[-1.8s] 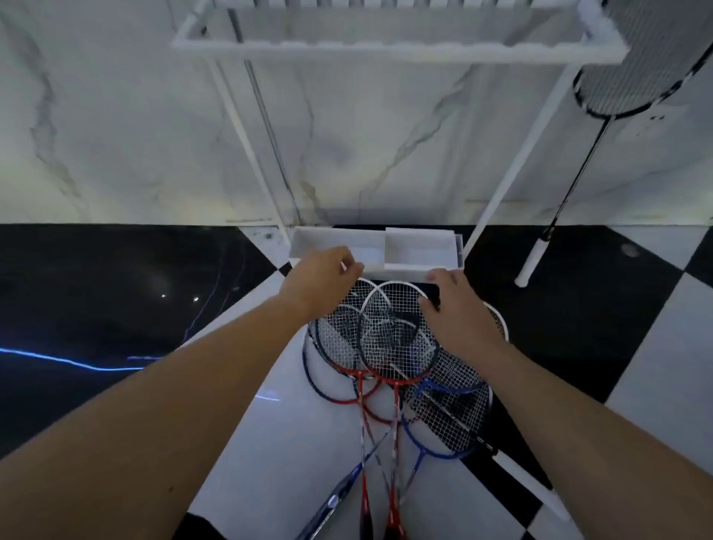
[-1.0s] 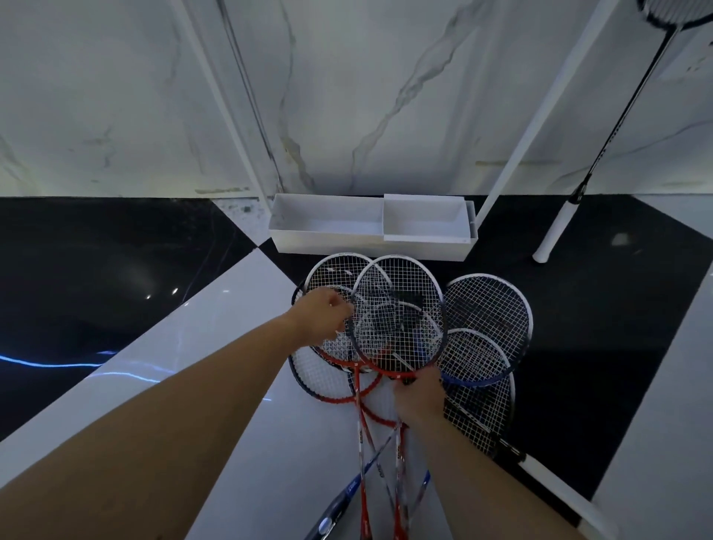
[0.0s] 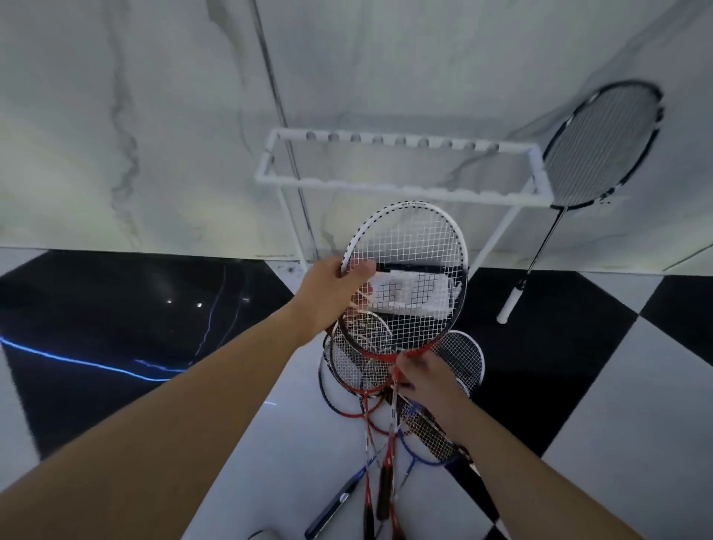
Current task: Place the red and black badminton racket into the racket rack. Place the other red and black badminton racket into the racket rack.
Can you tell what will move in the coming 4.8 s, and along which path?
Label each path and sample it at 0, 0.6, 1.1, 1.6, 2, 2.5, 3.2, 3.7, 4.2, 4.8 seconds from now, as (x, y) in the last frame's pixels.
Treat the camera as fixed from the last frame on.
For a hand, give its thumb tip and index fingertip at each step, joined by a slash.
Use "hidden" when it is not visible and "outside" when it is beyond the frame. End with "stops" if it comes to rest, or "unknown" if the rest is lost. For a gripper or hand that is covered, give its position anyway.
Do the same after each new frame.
red and black badminton racket: (403, 284) outside hidden outside outside (301, 72) (303, 118) (303, 132) (300, 125) (300, 125)
left hand: (371, 260)/(372, 273) outside unknown
right hand: (395, 360)/(395, 369) (358, 125)/(342, 152) outside outside outside outside (304, 50)/(291, 43) (415, 111)/(396, 113) (468, 272)/(454, 271) (394, 382)/(390, 379)

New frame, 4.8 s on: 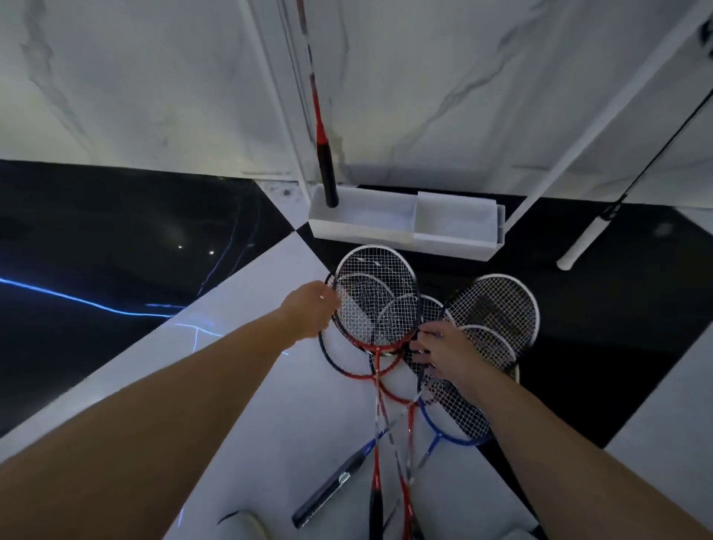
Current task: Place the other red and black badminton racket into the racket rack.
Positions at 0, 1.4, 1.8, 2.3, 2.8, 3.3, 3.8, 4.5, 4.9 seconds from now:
red and black badminton racket: (375, 298) (411, 238) (420, 103) hidden hidden outside outside outside outside
left hand: (335, 298)/(336, 305) (351, 185)/(315, 155) outside unknown
right hand: (422, 336)/(416, 330) (393, 334)/(381, 356) (395, 202)/(370, 314) unknown

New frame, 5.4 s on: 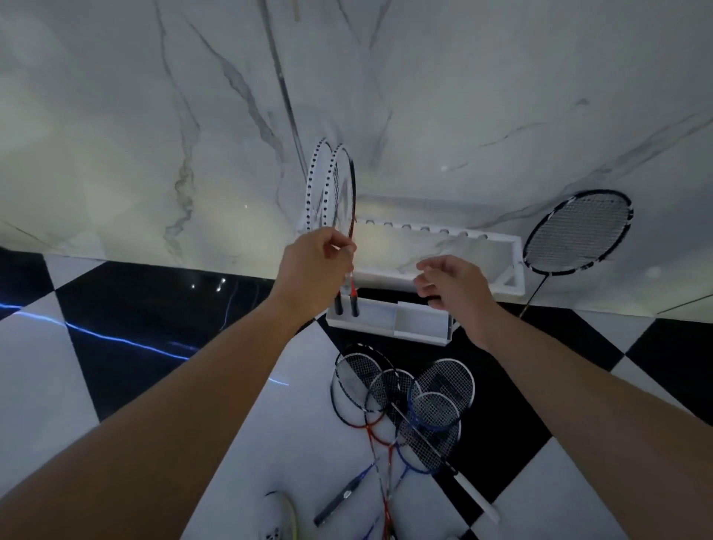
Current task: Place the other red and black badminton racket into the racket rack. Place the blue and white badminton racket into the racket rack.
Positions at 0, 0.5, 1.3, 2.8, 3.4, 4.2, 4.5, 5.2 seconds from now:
blue and white badminton racket: (441, 395) (441, 395) (443, 391) (425, 290) (397, 127) (383, 18) (388, 135) (374, 224)
left hand: (347, 245)/(356, 248) (352, 366)/(354, 372) (380, 377)/(380, 380) (417, 279)/(423, 264) outside outside outside (377, 193)/(384, 182)
right hand: (429, 271)/(418, 269) (426, 391)/(421, 392) (399, 422)/(403, 438) (388, 373)/(389, 399) (383, 205)/(372, 223) (429, 38)/(421, 94) (394, 86)/(387, 150) (370, 163)/(364, 173)

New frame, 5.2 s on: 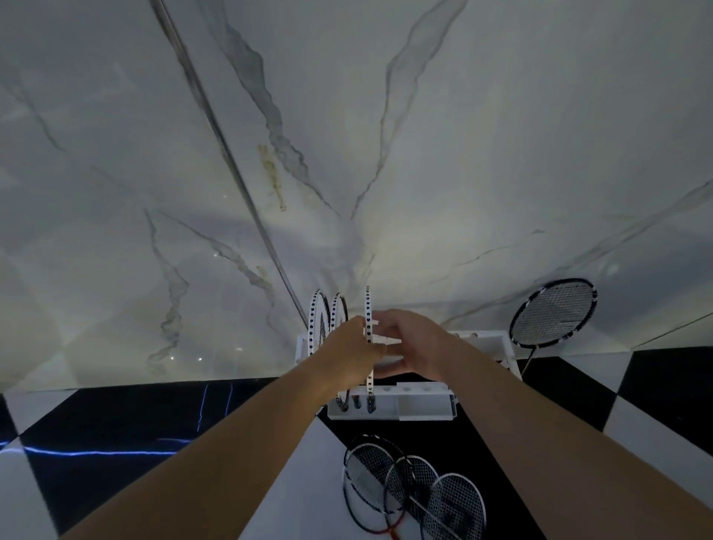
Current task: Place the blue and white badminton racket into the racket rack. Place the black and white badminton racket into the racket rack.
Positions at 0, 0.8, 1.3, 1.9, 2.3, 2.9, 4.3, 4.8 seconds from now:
black and white badminton racket: (377, 473) (377, 473) (377, 473) (377, 473) (377, 473) (379, 472) (401, 429) (369, 353)
left hand: (380, 349)/(384, 334) (366, 326)/(359, 292) (418, 434)/(429, 427) (381, 489)/(386, 491) (372, 488)/(365, 484) (357, 472)/(356, 476) (327, 514)/(330, 497) unknown
right hand: (370, 324)/(362, 323) (399, 335)/(391, 337) (500, 435)/(489, 433) (469, 521)/(461, 522) (433, 510)/(426, 499) (427, 507)/(421, 506) (479, 468)/(461, 469) (483, 403)/(457, 431)

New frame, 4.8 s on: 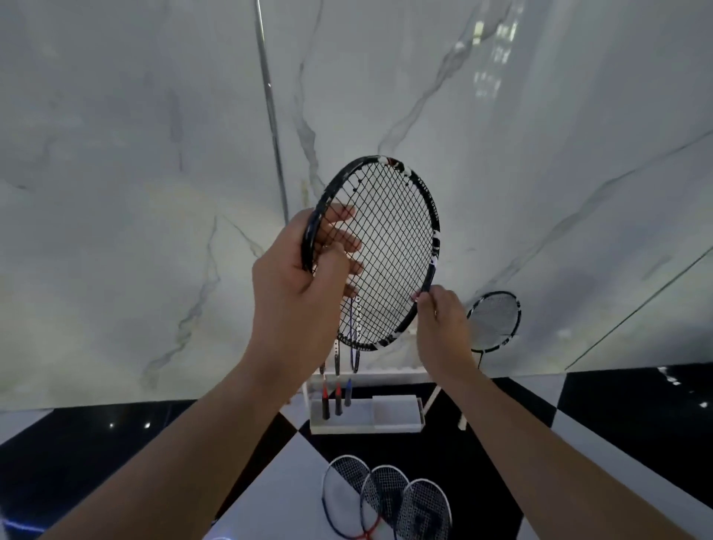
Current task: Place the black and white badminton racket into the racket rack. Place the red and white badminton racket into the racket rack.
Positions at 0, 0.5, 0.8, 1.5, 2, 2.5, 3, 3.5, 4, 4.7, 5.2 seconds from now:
black and white badminton racket: (375, 254) (392, 262) (393, 281) (380, 310) (375, 321) (374, 319) (347, 319) stops
red and white badminton racket: (351, 498) (351, 498) (351, 498) (351, 498) (351, 498) (351, 498) (351, 498) (351, 498) (352, 498) (342, 489) (372, 448)
left hand: (327, 246)/(349, 218) (382, 243)/(399, 219) (407, 254)/(400, 236) (383, 292)/(386, 290) (371, 312)/(374, 304) (373, 300)/(375, 296) (381, 417)/(387, 421) (342, 495)/(343, 497) (337, 500)/(334, 502) (322, 478)/(316, 487) (343, 422)/(338, 424)
right hand: (426, 292)/(414, 307) (395, 283)/(396, 288) (395, 268)/(390, 265) (379, 287)/(372, 288) (376, 299)/(370, 297) (410, 342)/(404, 338) (462, 442)/(453, 441) outside outside outside (403, 526)/(397, 534)

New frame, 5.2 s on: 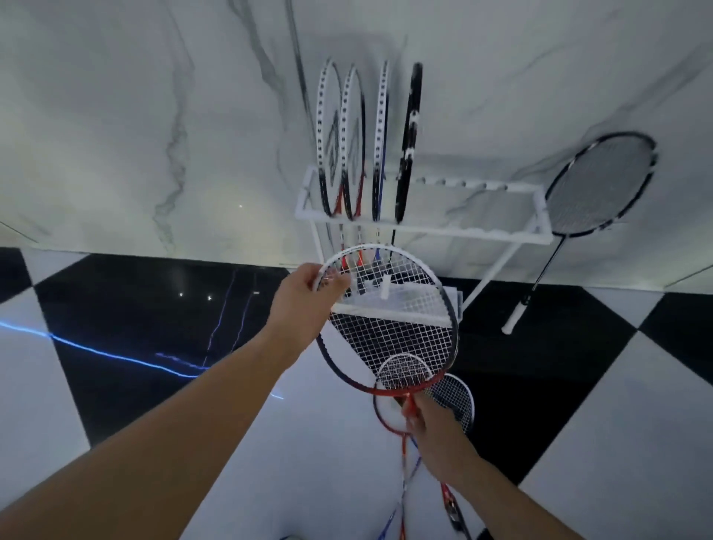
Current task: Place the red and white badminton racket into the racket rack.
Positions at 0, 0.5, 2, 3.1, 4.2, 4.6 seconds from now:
red and white badminton racket: (387, 321) (448, 203) (464, 77) (421, 195) (403, 178) (403, 178)
left hand: (344, 272)/(338, 276) outside outside (451, 106)/(444, 104) (471, 258)/(477, 265) (409, 367)/(417, 374)
right hand: (413, 413)/(403, 419) (500, 290)/(487, 302) outside/(487, 22) (446, 86)/(437, 105) (571, 310)/(558, 308) (488, 436)/(482, 436)

